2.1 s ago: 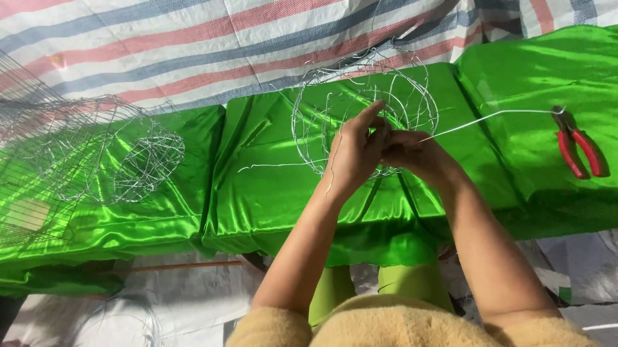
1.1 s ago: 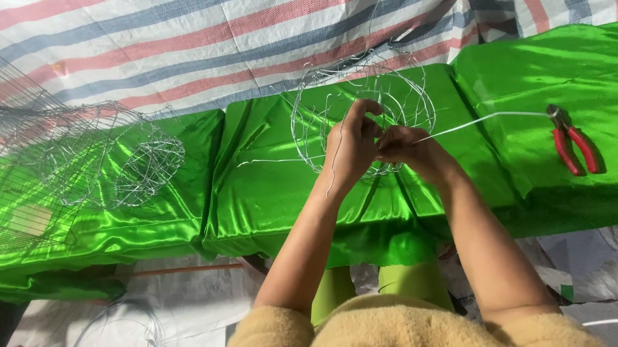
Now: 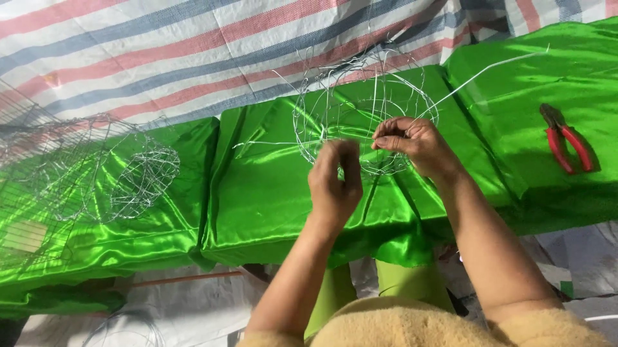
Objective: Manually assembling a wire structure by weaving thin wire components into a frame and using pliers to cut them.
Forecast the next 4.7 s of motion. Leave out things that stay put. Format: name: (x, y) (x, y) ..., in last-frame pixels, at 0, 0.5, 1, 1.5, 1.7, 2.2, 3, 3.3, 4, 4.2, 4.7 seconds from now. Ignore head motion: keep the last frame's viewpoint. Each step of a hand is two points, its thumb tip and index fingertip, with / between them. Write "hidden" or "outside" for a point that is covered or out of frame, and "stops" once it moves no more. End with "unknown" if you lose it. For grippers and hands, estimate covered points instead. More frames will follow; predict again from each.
left hand: (351, 152)/(358, 148) (377, 130)/(369, 131) (368, 169)/(374, 166) (354, 155)/(355, 150) (356, 156)/(350, 135) (363, 158)/(361, 140) (365, 155)/(360, 144) (373, 143)/(364, 141) (360, 162)/(353, 150) (367, 147)/(366, 147) (370, 147)/(372, 161)
right hand: (373, 143)/(374, 137) (370, 158)/(377, 158) (372, 149)/(373, 145) (385, 157)/(386, 150) (382, 153)/(378, 146) (380, 162)/(384, 155) (379, 163)/(378, 157) (382, 158)/(380, 148) (370, 146)/(372, 146) (372, 152)/(370, 148) (379, 133)/(380, 137)

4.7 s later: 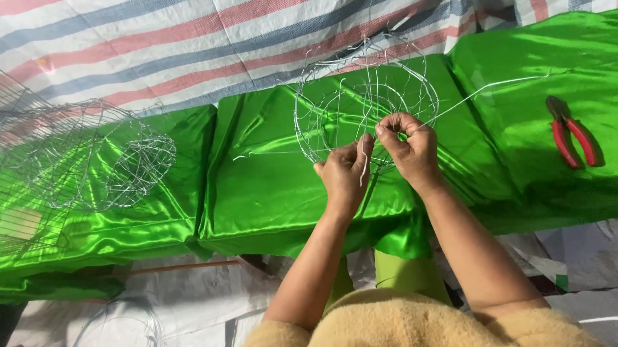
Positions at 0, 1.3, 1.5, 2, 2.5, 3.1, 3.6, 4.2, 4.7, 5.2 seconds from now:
round wire basket frame with long loose ends: (367, 106) (365, 115) (362, 116) (362, 117) (358, 115) (345, 108) (343, 104) stops
left hand: (369, 139)/(371, 154) (378, 157)/(385, 146) (379, 153)/(383, 141) (380, 149)/(380, 139) (377, 148)/(376, 135) (304, 165)/(265, 149) (305, 140)/(290, 125) (313, 135)/(303, 121) (308, 134)/(276, 109) (327, 125)/(285, 104)
right hand: (378, 126)/(380, 129) (390, 112)/(389, 117) (392, 113)/(390, 115) (399, 137)/(404, 136) (374, 123)/(400, 114) (379, 127)/(392, 123) (365, 110)/(377, 117) (360, 108)/(364, 118) (362, 115)/(355, 118) (366, 111)/(360, 115)

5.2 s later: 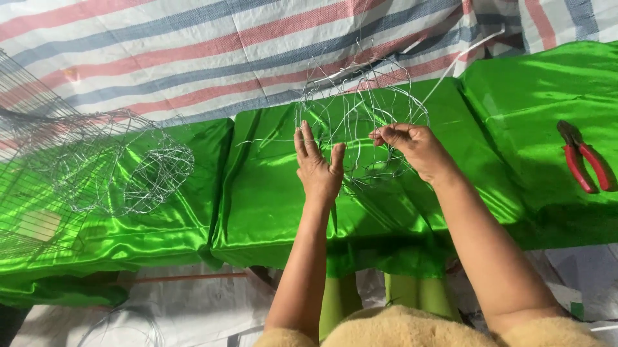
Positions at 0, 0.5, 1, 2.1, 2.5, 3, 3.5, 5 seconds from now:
left hand: (343, 143)/(303, 122) (386, 172)/(386, 165) (380, 139)/(375, 126) (369, 133)/(365, 135) (356, 135)/(356, 138) (367, 120)/(371, 120) (366, 121)/(368, 122) (347, 154)/(349, 160)
right hand: (382, 131)/(375, 134) (384, 139)/(381, 142) (369, 152)/(370, 145) (362, 150)/(358, 148) (367, 155)/(357, 155) (372, 143)/(371, 143) (368, 149)/(369, 151) (382, 148)/(381, 152)

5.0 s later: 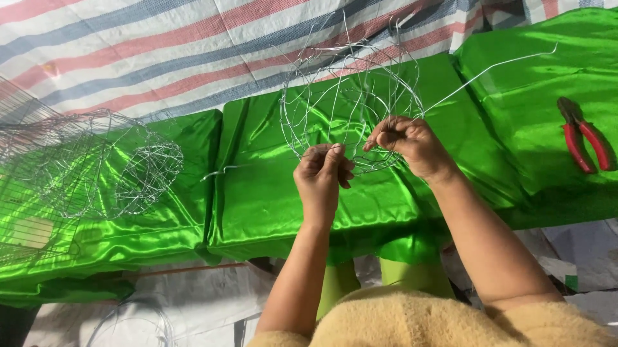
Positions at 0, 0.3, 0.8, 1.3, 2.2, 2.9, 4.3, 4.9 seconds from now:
round wire basket frame with long loose ends: (351, 108) (348, 116) (348, 117) (342, 128) (344, 125) (346, 124) (353, 122) (354, 119)
left hand: (337, 146)/(339, 151) (347, 142)/(341, 144) (361, 138)/(361, 132) (356, 128)/(348, 99) (351, 169)/(338, 153) (351, 157)/(341, 148) (350, 160)/(352, 159) (348, 159)/(349, 163)
right hand: (372, 139)/(371, 142) (375, 146)/(373, 145) (377, 144)/(366, 131) (369, 165)/(352, 144) (359, 147)/(348, 143) (355, 137)/(345, 132) (359, 141)/(351, 137) (365, 135)/(355, 143)

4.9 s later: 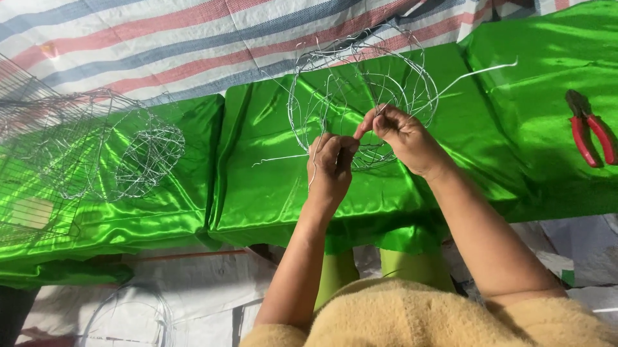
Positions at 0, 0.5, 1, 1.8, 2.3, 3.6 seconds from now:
left hand: (355, 144)/(356, 147) (345, 142)/(349, 127) (359, 135)/(366, 126) (379, 124)/(388, 118) (387, 138)/(390, 126) (326, 162)/(329, 160)
right hand: (373, 119)/(363, 127) (365, 144)/(360, 120) (366, 134)/(360, 135) (380, 111)/(381, 115) (371, 112)/(375, 117) (386, 131)/(382, 126)

